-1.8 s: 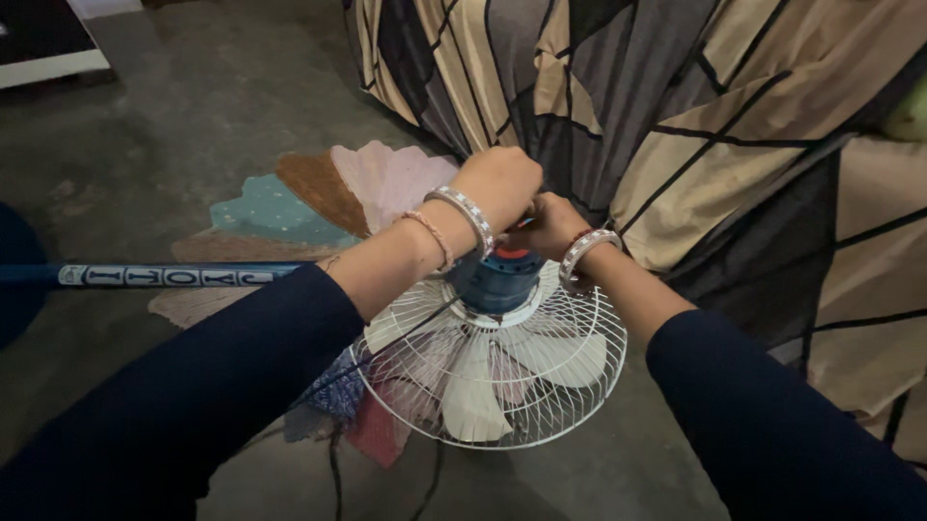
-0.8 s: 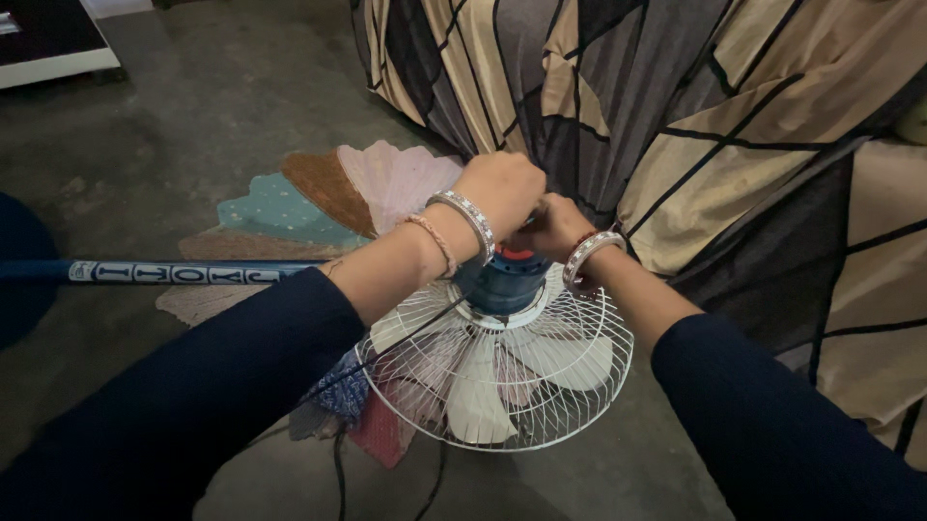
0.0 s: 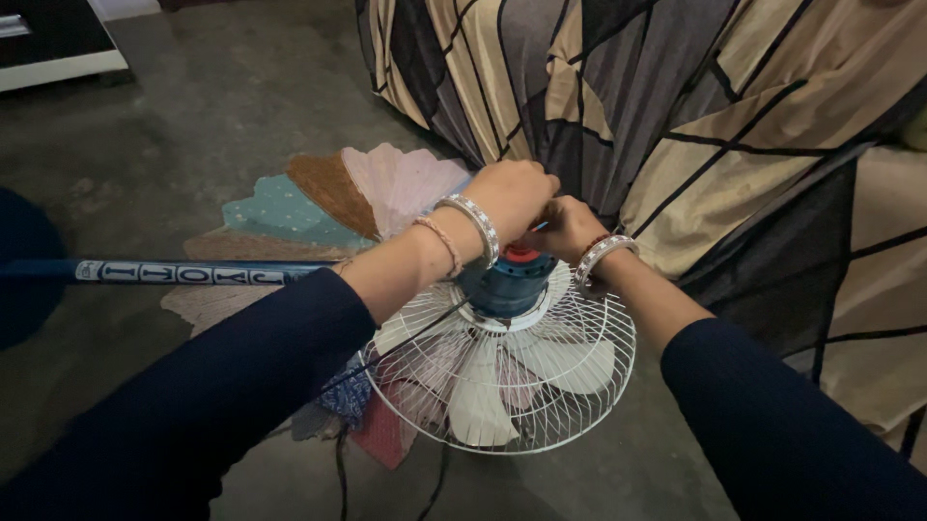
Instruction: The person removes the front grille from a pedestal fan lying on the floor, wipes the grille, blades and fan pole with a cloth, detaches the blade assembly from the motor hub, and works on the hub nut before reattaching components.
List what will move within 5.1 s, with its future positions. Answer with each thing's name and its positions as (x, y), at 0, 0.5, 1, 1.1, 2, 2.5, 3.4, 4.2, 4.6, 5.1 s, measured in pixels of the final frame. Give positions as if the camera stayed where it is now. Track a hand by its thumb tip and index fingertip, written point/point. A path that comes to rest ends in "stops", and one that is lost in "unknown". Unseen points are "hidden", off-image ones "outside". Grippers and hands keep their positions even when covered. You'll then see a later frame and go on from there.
left hand: (526, 223)/(539, 198) (533, 216)/(539, 195) (542, 209)/(529, 194) (545, 209)/(528, 194) (530, 226)/(540, 206) (531, 217)/(523, 214) (540, 181)/(528, 158) (533, 171)/(548, 141) (542, 170)/(545, 147) (541, 159)/(528, 136)
right hand: (519, 246)/(525, 227) (521, 244)/(524, 227) (517, 246)/(519, 228) (518, 247)/(519, 229) (518, 248)/(517, 227) (515, 248)/(514, 226) (532, 249)/(534, 209) (529, 258)/(544, 199) stops

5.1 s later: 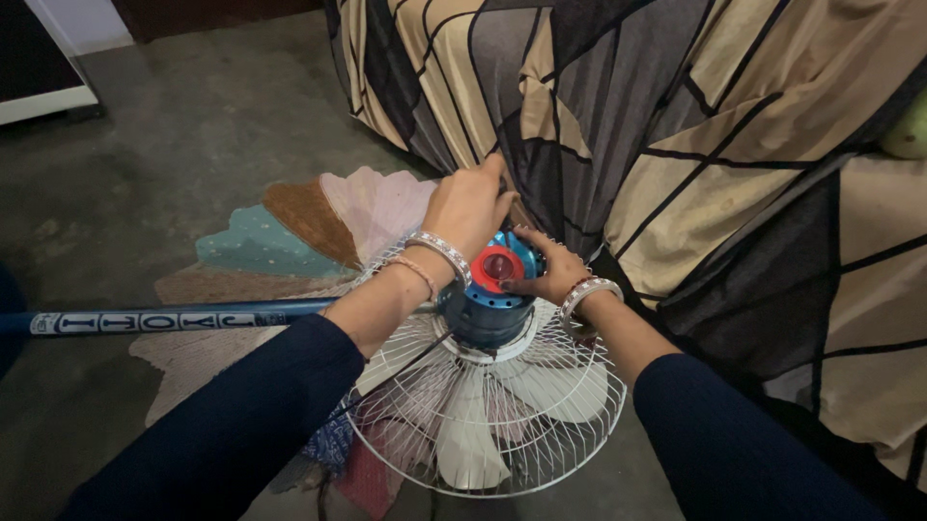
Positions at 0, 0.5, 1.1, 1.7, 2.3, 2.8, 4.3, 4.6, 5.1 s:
dark-handled screwdriver: (505, 203) (507, 206) (507, 206) (507, 204) (509, 207) (515, 204) (535, 197) (523, 192) (530, 188)
left hand: (510, 194)/(496, 172) (514, 197)/(496, 176) (515, 198)/(501, 172) (515, 196)/(497, 174) (517, 198)/(503, 178) (515, 201)/(512, 181) (538, 199)/(547, 184) (529, 197)/(528, 179) (529, 202)/(539, 153)
right hand: (507, 293)/(518, 229) (506, 293)/(517, 230) (505, 292)/(517, 230) (506, 294)/(517, 230) (506, 293)/(518, 229) (522, 242)/(516, 219) (521, 236)/(526, 214) (515, 236)/(519, 209) (519, 239)/(521, 217)

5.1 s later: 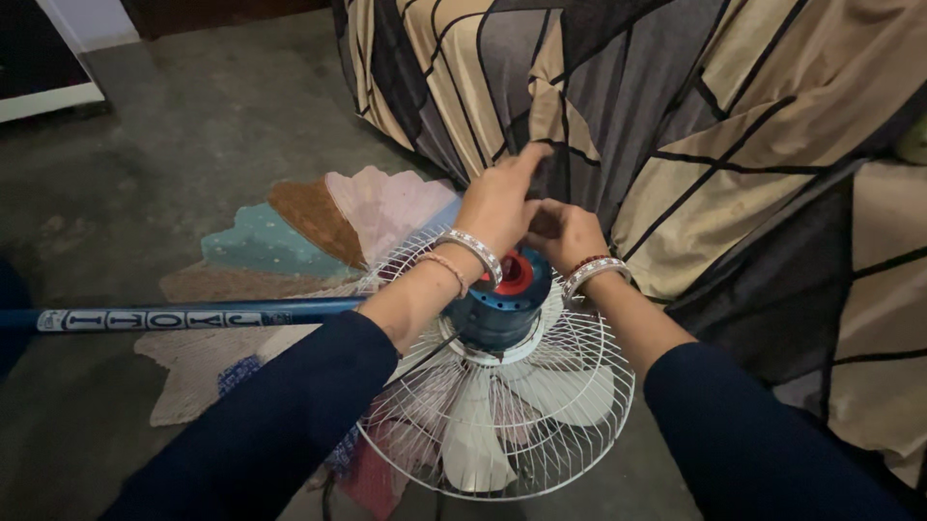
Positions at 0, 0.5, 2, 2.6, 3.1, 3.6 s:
dark-handled screwdriver: (535, 188) (534, 189) (534, 194) (535, 195) (554, 207) (557, 203)
left hand: (534, 202)/(544, 153) (534, 198)/(541, 170) (541, 208)/(528, 182) (539, 213)/(528, 186) (553, 213)/(545, 197) (555, 216)/(554, 191)
right hand: (523, 238)/(525, 216) (530, 242)/(528, 216) (528, 237)/(526, 226) (528, 240)/(524, 230) (539, 245)/(541, 231) (532, 242)/(537, 225)

